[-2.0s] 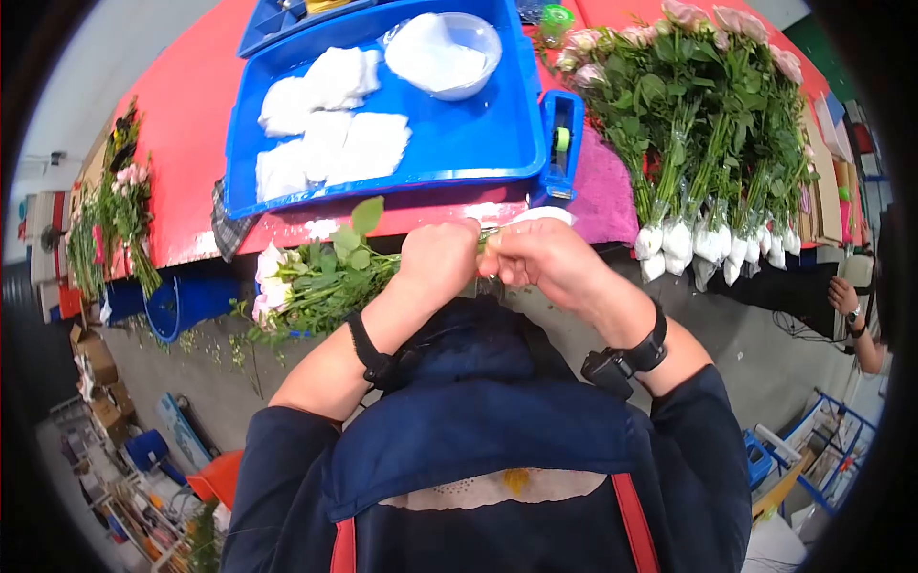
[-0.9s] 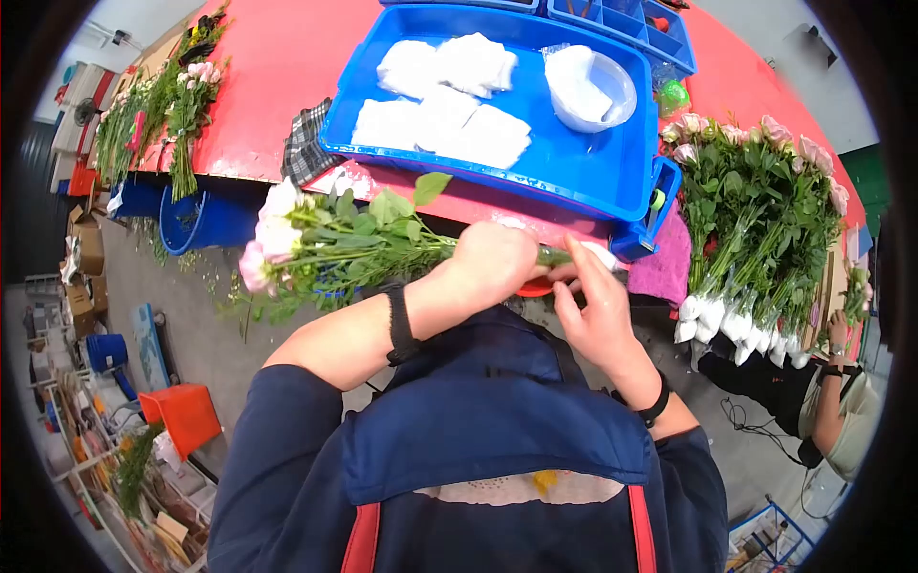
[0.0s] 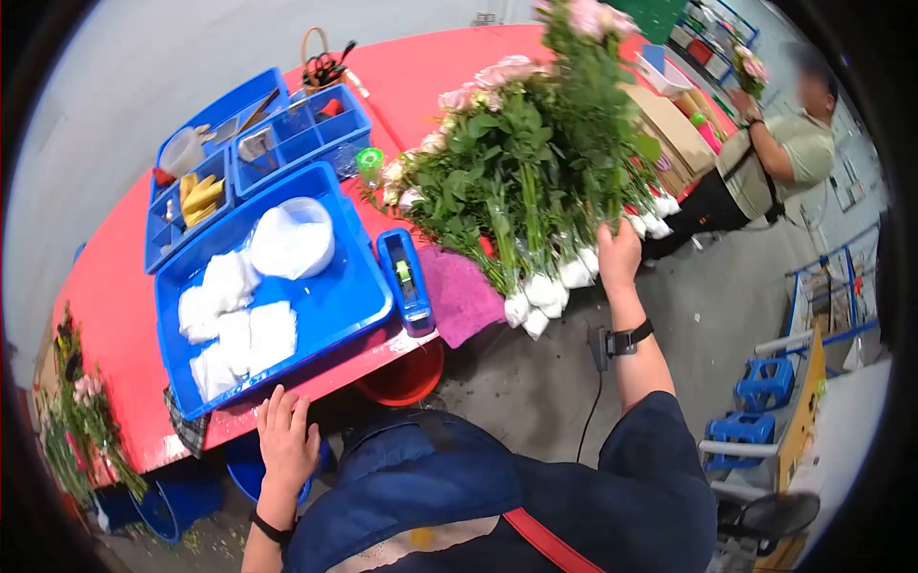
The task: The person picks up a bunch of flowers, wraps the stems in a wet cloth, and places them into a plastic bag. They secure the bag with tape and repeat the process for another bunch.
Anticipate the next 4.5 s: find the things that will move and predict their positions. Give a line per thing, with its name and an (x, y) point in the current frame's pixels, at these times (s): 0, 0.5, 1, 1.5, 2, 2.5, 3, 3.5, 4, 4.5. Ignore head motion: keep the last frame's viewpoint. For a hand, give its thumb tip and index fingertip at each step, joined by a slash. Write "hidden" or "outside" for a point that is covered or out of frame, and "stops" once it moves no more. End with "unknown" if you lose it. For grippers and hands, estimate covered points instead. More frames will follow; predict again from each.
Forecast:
pink rose bunch with bagged stems: (598, 122) (549, 146) hidden hidden hidden hidden hidden hidden hidden hidden
pink rose bunch with greenery: (100, 430) (100, 430) (100, 430) (102, 431) (90, 436) (86, 464) (112, 488) (181, 475) (186, 452) (189, 428)
white wet cloth: (273, 334) (273, 334) (273, 334) (273, 334) (273, 334) (273, 334) (273, 334) (273, 334) (273, 328) (208, 329)
left hand: (311, 426)/(305, 396) (233, 480)/(214, 467) (125, 477)/(124, 477) (120, 458)/(113, 462) (99, 449)/(99, 450) (98, 468)/(94, 466) (148, 508)/(119, 494) (185, 458)/(185, 461) (191, 411)/(191, 419) (200, 374)/(197, 384)
right hand: (605, 224)/(611, 224) (573, 208)/(595, 208) (351, 299)/(362, 273) (169, 413)/(163, 391) (150, 436)/(141, 423) (125, 490)/(125, 475) (149, 493)/(153, 491) (179, 372)/(190, 366) (269, 344)/(272, 339) (205, 305)/(207, 308)

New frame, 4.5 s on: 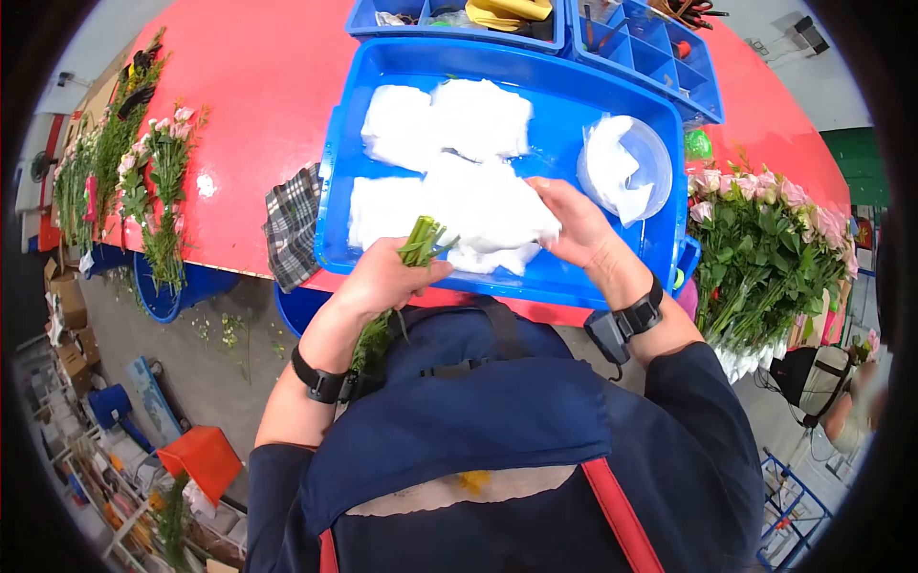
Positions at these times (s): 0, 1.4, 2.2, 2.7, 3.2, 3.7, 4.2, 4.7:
pink rose bunch with greenery: (377, 332) (376, 321) (312, 326) (309, 327) (336, 338) (326, 351) (337, 346) (368, 350)
white wet cloth: (491, 206) (400, 213) (330, 215) (326, 228) (369, 243) (320, 235) (335, 233) (356, 225)
clear plastic bag: hidden hidden hidden hidden hidden (410, 224) (418, 243) (454, 269)
left hand: (449, 268)/(430, 277) (393, 224)/(412, 232) (315, 231)/(333, 228) (315, 250)/(329, 247) (349, 265)/(369, 253) (300, 263)/(324, 244) (324, 260)/(343, 245) (345, 255)/(362, 242)
right hand: (535, 190)/(517, 185) (380, 231)/(373, 220) (384, 221)/(387, 205) (415, 202)/(416, 200) (397, 242)/(409, 238) (428, 230)/(425, 212) (458, 214)/(462, 215) (487, 253)/(477, 248)

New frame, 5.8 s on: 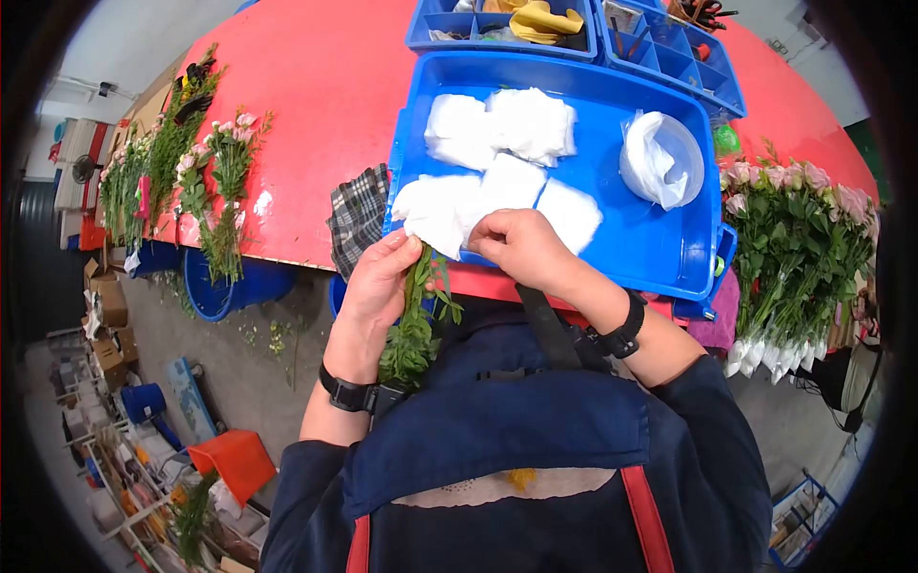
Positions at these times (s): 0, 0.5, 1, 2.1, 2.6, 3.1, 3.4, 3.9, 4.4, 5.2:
pink rose bunch with greenery: (415, 327) (388, 337) (391, 339) (385, 313) (325, 323) (391, 323) (409, 338) (482, 352) (603, 370) (681, 394)
white wet cloth: (430, 213) (410, 238) (421, 243) (422, 224) (421, 198) (417, 181) (472, 198) (555, 212) (675, 287) (746, 359)
clear plastic bag: (479, 235) (478, 240) (473, 250) (456, 236) (419, 195) (417, 216) (462, 230) (546, 239) (667, 295) (737, 361)
left hand: (414, 237)/(432, 229) (393, 261)/(413, 247) (403, 266)/(424, 254) (408, 251)/(421, 235) (409, 246)/(402, 227) (389, 214)/(409, 200) (439, 275)/(450, 253) (534, 300)/(534, 263) (657, 333)/(648, 328) (717, 388)/(707, 393)
right hand: (477, 245)/(478, 241) (477, 236)/(479, 234) (460, 244)/(471, 250) (466, 214)/(465, 222) (422, 271)/(413, 264) (383, 328)/(396, 312) (405, 332)/(411, 323) (554, 284)/(553, 288) (679, 359)/(676, 356) (716, 386)/(716, 378)

